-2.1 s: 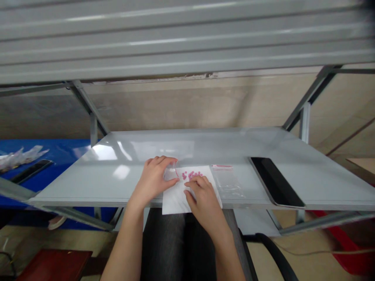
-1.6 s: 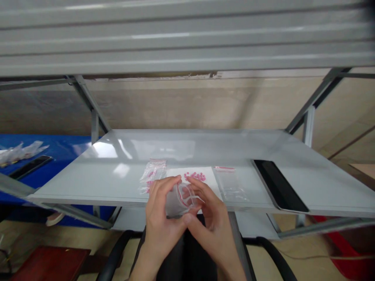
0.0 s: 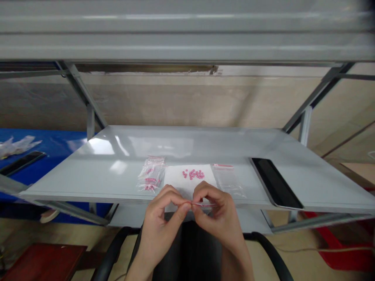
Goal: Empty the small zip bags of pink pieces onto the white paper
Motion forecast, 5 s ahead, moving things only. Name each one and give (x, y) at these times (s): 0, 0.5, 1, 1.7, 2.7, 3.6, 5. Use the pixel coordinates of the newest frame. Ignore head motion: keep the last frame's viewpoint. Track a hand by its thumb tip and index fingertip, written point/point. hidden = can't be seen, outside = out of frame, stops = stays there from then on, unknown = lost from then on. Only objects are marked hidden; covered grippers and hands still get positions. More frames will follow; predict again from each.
small clear zip bag with red seal: (192, 211) (197, 208) (210, 208) (232, 179) (228, 179) stops
small clear zip bag with red seal: (151, 174) (151, 174) (151, 174) (151, 174) (151, 172) (176, 209) (180, 249)
left hand: (186, 202)/(187, 212) (188, 198)/(189, 207) (197, 198)/(198, 206) (152, 205)/(152, 206) (147, 183)/(150, 179) (143, 215)/(156, 219) (174, 248)/(176, 251)
right hand: (194, 205)/(195, 208) (199, 199)/(201, 202) (222, 197)/(220, 201) (240, 156)/(240, 157) (160, 203)/(142, 185) (187, 206)/(189, 211) (173, 265)/(183, 258)

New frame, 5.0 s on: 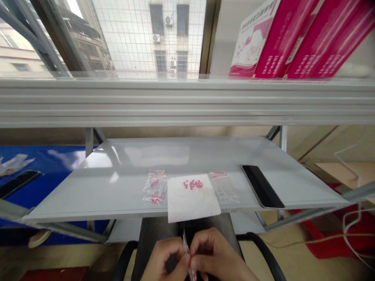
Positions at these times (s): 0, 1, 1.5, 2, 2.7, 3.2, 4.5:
small clear zip bag with red seal: (188, 254) (184, 254) (189, 244) (174, 230) (173, 250) (183, 255) (173, 204)
left hand: (184, 253)/(185, 256) (179, 257)/(175, 260) (197, 264)/(188, 219) (184, 230)/(175, 210) (175, 219)/(186, 228) (176, 221)/(191, 226) (184, 224)/(177, 190)
right hand: (186, 267)/(192, 261) (192, 257)/(196, 263) (197, 241)/(202, 249) (180, 243)/(179, 230) (180, 235)/(183, 249) (184, 222)/(181, 237) (194, 199)/(190, 182)

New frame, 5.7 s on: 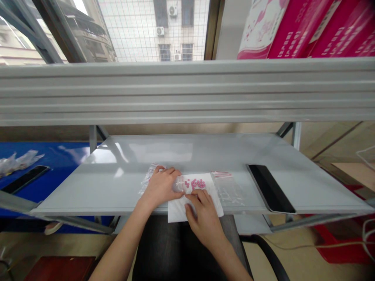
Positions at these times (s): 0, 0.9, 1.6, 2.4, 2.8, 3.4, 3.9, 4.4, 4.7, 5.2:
left hand: (182, 192)/(180, 178) (182, 190)/(182, 176) (179, 190)/(180, 175) (179, 190)/(181, 175) (179, 189)/(181, 176) (178, 183)/(182, 174) (177, 181)/(182, 175) (175, 179)/(180, 177) (175, 179)/(180, 178) (170, 181)/(178, 169)

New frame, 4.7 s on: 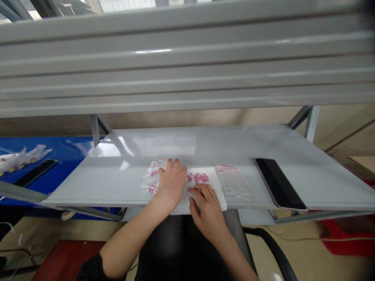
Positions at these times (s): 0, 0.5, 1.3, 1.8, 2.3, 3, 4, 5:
small clear zip bag with red seal: (186, 180) (179, 172) (189, 192) (191, 187) (187, 188) (182, 198) (181, 220) (173, 176)
left hand: (178, 174)/(183, 172) (172, 175)/(181, 163) (187, 198)/(193, 175) (172, 183)/(173, 183) (170, 181)/(170, 175) (199, 207)/(198, 180) (182, 192)/(200, 197) (179, 183)/(180, 168)
right hand: (194, 199)/(187, 192) (194, 199)/(187, 192) (194, 191)/(191, 192) (203, 184)/(214, 180) (198, 188)/(205, 191) (195, 196)/(188, 203) (182, 197)/(185, 207) (192, 189)/(190, 196)

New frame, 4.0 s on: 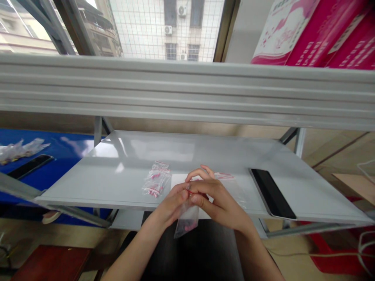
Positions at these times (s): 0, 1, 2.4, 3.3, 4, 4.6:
small clear zip bag with red seal: (187, 219) (176, 179) (183, 183) (202, 212) (208, 262) (211, 249)
left hand: (189, 192)/(202, 199) (181, 186)/(183, 172) (184, 189)/(183, 177) (202, 227)/(200, 196) (205, 233)/(202, 246) (206, 228)/(201, 241)
right hand: (188, 197)/(191, 207) (194, 193)/(191, 199) (191, 193)/(187, 194) (205, 211)/(205, 220) (211, 242)/(211, 242) (217, 235)/(218, 240)

